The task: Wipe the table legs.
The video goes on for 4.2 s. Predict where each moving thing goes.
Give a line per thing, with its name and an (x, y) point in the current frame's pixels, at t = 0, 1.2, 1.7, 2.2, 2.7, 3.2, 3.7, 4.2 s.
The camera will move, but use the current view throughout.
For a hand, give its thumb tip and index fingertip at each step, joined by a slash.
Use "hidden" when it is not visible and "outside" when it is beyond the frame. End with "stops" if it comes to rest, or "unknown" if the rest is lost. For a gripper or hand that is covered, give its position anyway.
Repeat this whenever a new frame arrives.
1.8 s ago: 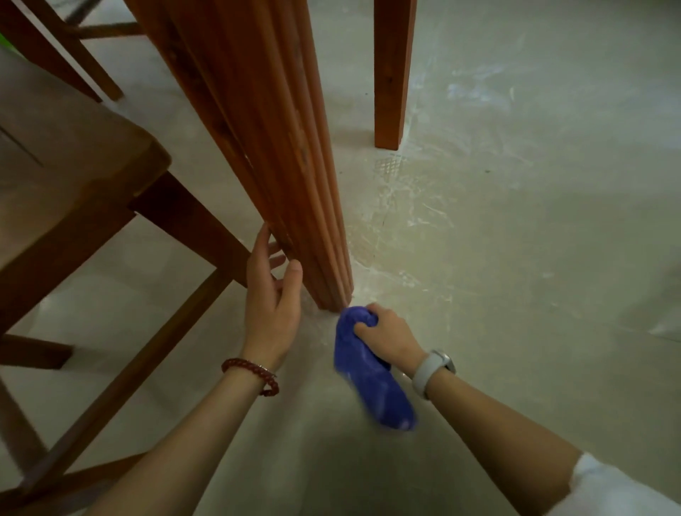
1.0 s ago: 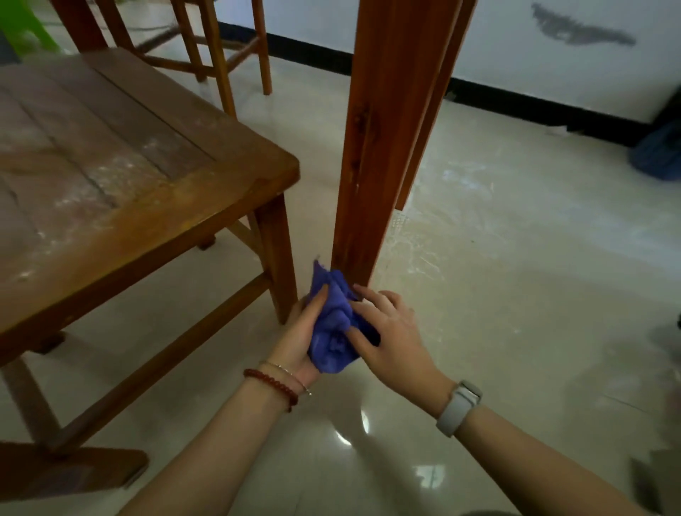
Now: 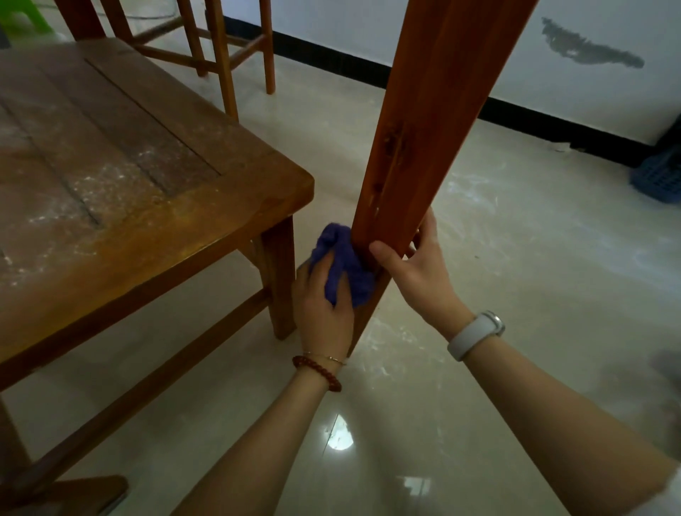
blue cleaning cloth: (343, 262) (284, 265) (339, 175) (349, 201) (375, 121) (353, 168) (324, 321) (341, 396)
left hand: (345, 267)/(336, 242) (281, 281)/(273, 258) (341, 179)/(330, 149) (344, 191)/(351, 182) (368, 112)/(388, 86) (355, 158)/(371, 157) (323, 298)/(330, 306) (335, 368)/(339, 370)
right hand: (365, 240)/(406, 192) (372, 261)/(393, 232) (395, 256)/(391, 202) (390, 281)/(392, 213) (426, 194)/(436, 129) (399, 240)/(408, 169) (384, 317)/(360, 273) (365, 380)/(364, 342)

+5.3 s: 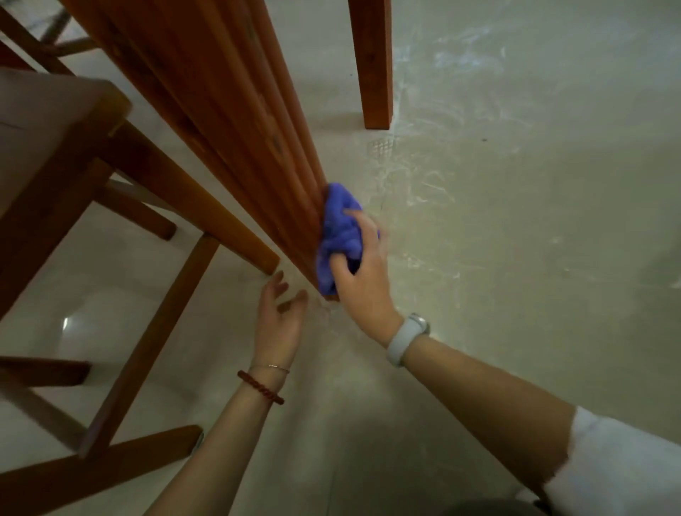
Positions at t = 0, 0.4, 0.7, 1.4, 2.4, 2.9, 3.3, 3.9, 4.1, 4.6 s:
blue cleaning cloth: (338, 234) (351, 269) (384, 325) hidden hidden outside outside outside outside outside
left hand: (303, 287)/(285, 266) (318, 280)/(280, 238) (339, 306)/(316, 283) unknown
right hand: (336, 243)/(349, 211) (350, 263)/(355, 247) (383, 312)/(380, 292) unknown

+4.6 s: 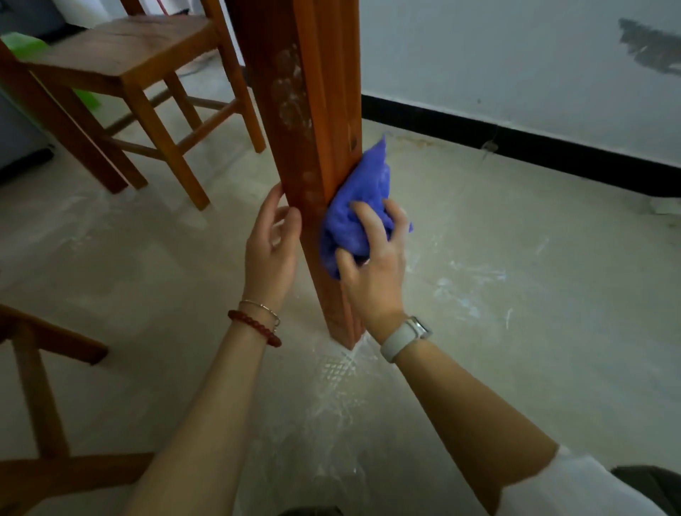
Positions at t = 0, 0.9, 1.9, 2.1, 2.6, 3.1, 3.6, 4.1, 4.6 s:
blue cleaning cloth: (359, 207) (377, 302) (335, 345) (323, 326) (250, 15) (286, 249) (324, 363) (340, 402) (335, 374)
left hand: (297, 208)/(285, 178) (319, 257)/(303, 233) (336, 325)/(332, 299) (317, 289)/(313, 277) (247, 22)/outside (271, 243)/(270, 220) (308, 343)/(313, 323) (335, 359)/(333, 349) (350, 391)/(325, 334)
right hand: (343, 244)/(349, 208) (379, 308)/(387, 284) (358, 329)/(345, 316) (353, 303)/(339, 273) (376, 195)/(360, 161) (346, 229)/(347, 183) (375, 280)/(373, 250) (321, 374)/(330, 332) (329, 339)/(340, 343)

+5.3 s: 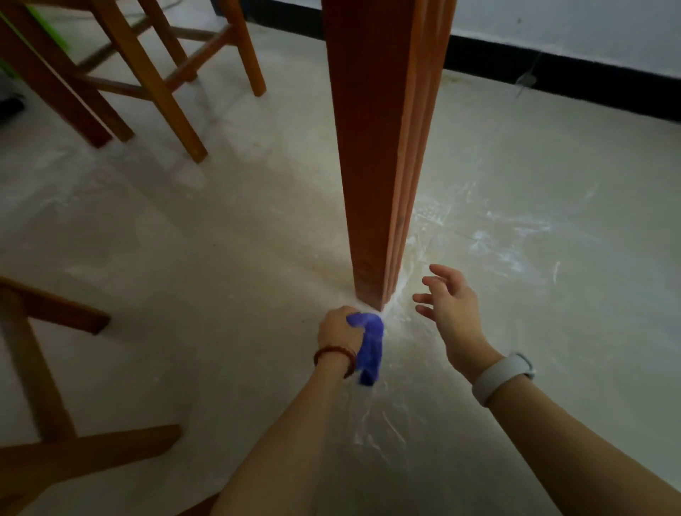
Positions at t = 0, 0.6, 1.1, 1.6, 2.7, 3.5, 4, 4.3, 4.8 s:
blue cleaning cloth: (369, 343) (344, 201) (409, 266) outside (410, 165) (437, 193) (489, 124) (399, 151) (322, 247)
left hand: (353, 320)/(353, 313) (320, 176)/(320, 158) (390, 236)/(385, 224) outside (396, 195)/(350, 176) (394, 206)/(355, 178) (503, 130)/(466, 113) (394, 153)/(358, 99) (311, 227)/(321, 216)
right hand: (433, 274)/(430, 262) (418, 211)/(411, 179) (380, 215)/(382, 202) outside (422, 169)/(406, 135) (440, 219)/(439, 174) (479, 154)/(511, 103) (417, 204)/(389, 130) (462, 170)/(452, 99)

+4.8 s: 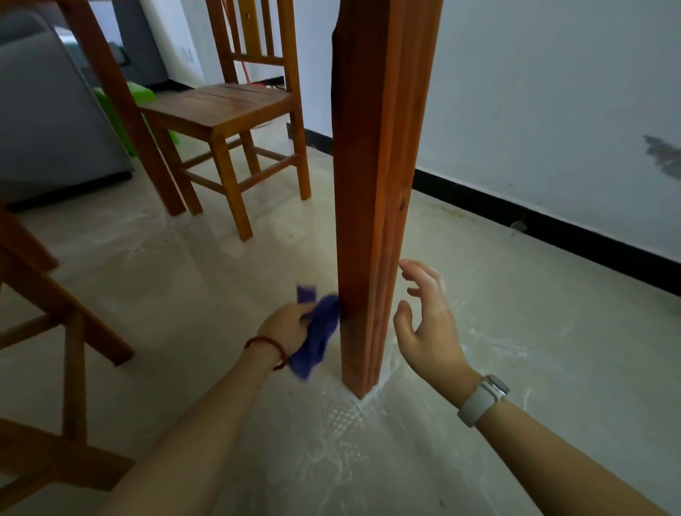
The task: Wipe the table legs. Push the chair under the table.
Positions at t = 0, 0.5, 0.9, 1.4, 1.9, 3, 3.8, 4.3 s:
blue cleaning cloth: (316, 330) (320, 405) (347, 389) (505, 411) hidden hidden hidden hidden
left hand: (311, 313)/(321, 307) (309, 378)/(321, 366) (335, 355)/(330, 351) (483, 382)/(486, 381) unknown
right hand: (401, 299)/(399, 259) (395, 327)/(387, 293) (356, 378)/(352, 346) (503, 382)/(506, 355) unknown

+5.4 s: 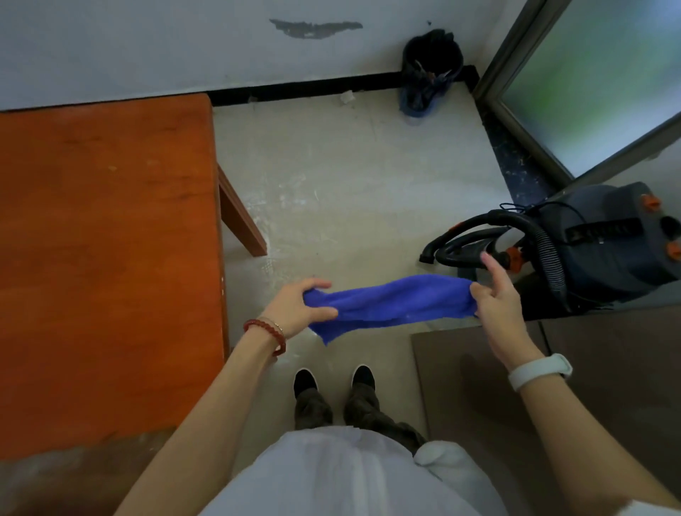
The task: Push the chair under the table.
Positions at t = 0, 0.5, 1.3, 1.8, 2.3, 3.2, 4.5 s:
blue cleaning cloth: (389, 303) (366, 295) (373, 306) (365, 304) (365, 274) (360, 286) (361, 290)
left hand: (336, 309)/(331, 283) (287, 299)/(298, 283) (307, 277)/(310, 300) (363, 281)/(352, 283) (344, 255)/(350, 242) (313, 257)/(316, 255) (327, 260)/(315, 263)
right hand: (475, 282)/(474, 256) (447, 290)/(443, 273) (433, 265)/(440, 266) (388, 326)/(354, 300) (390, 265)/(392, 243) (393, 259)/(389, 241) (383, 280)/(398, 286)

